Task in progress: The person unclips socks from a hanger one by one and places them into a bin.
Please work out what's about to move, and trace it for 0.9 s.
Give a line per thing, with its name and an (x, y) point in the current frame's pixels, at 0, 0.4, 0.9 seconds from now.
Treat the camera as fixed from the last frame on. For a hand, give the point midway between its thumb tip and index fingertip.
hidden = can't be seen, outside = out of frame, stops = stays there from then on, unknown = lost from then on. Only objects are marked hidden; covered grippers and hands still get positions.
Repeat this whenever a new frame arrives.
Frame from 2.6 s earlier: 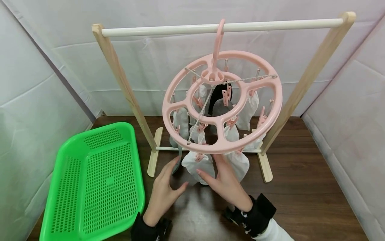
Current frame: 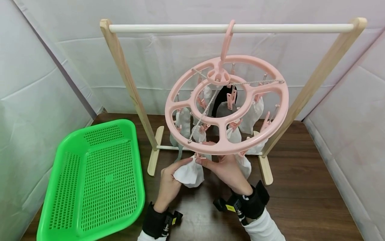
white sock: (190, 173) (182, 176) (160, 182)
left hand: (191, 162) (186, 166) (163, 171)
right hand: (199, 151) (199, 152) (204, 160)

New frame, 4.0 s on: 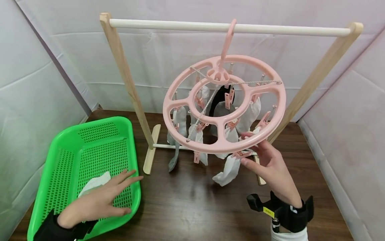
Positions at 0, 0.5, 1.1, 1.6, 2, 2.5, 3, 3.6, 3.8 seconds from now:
white sock: (228, 171) (227, 172) (216, 178) (196, 180) (187, 179) (187, 177) (181, 173) (150, 170) (134, 168)
left hand: (143, 190) (151, 209) (174, 199) (184, 183) (189, 172) (186, 163) (180, 162) (149, 159) (133, 157)
right hand: (243, 144) (233, 152) (218, 157) (196, 156) (185, 154) (181, 151) (188, 146) (192, 146) (193, 145)

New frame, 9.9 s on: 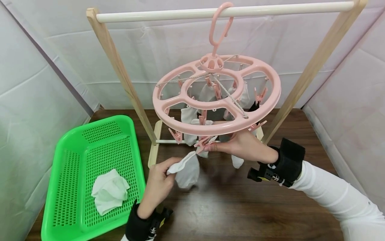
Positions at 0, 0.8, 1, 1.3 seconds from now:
white sock: (186, 170) (96, 173) (96, 175) (111, 177)
left hand: (182, 164) (89, 168) (89, 171) (97, 171)
right hand: (204, 131) (208, 139) (209, 139) (212, 143)

